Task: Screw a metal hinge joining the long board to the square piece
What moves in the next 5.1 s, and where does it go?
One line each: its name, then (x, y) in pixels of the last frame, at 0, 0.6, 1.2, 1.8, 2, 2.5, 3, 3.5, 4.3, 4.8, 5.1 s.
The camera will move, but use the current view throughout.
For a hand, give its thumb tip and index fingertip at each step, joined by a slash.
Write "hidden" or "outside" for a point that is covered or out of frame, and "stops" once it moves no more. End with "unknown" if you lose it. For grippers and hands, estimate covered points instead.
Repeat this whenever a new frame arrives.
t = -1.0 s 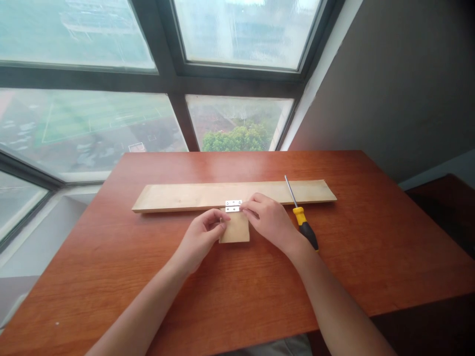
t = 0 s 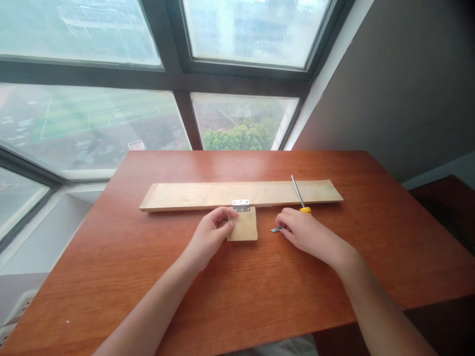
small silver screw: (279, 229) (260, 217) (239, 204) hidden hidden hidden hidden hidden hidden hidden hidden
small silver screw: (275, 229) (275, 229) (275, 229) (275, 229) (275, 229) (275, 229) (265, 224) (247, 207) (244, 206) hidden hidden
right hand: (286, 228)/(282, 232) (272, 223)/(268, 231) (251, 202)/(243, 206) (235, 209)/(236, 217) (236, 209)/(236, 218) (268, 218)/(261, 224) (275, 221)/(272, 227) (256, 204)/(252, 209) (253, 209)/(247, 209) (279, 205)/(275, 198) (299, 220)/(303, 203)

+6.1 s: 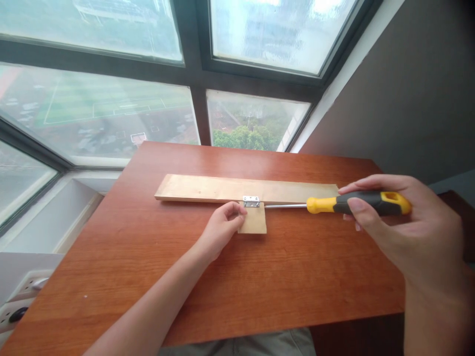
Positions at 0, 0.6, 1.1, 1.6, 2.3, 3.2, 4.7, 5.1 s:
yellow and black screwdriver: (321, 204) (306, 196) (300, 195) (283, 189) (277, 185) (271, 185) (267, 186) (265, 186)
left hand: (250, 218)/(246, 216) (249, 217)/(245, 216) (249, 217)/(246, 216) (250, 217)/(245, 216) (250, 217)/(245, 217) (249, 218)/(243, 218) (249, 219)/(247, 199) (249, 219)/(248, 199)

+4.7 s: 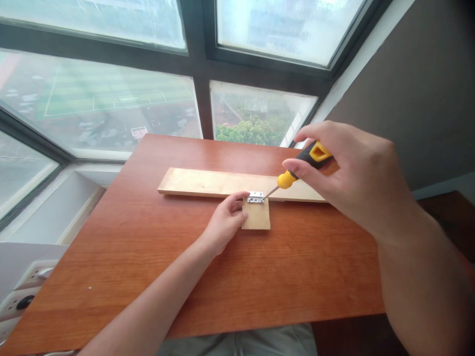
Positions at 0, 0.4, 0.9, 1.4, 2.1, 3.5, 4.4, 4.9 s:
right hand: (297, 163)/(292, 145) (295, 166)/(291, 146) (298, 169)/(288, 149) (298, 169)/(287, 145) (295, 173)/(281, 148) (297, 173)/(281, 152) (287, 170)/(280, 149) (291, 166)/(284, 156)

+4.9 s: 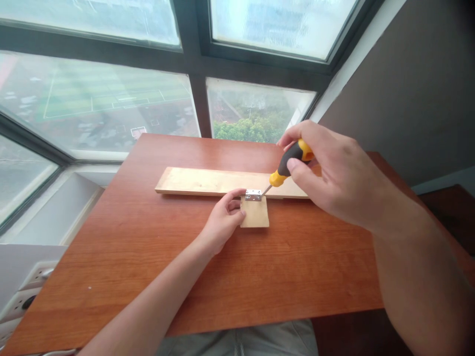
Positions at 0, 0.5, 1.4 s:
right hand: (288, 163)/(280, 153) (298, 159)/(278, 141) (288, 164)/(273, 147)

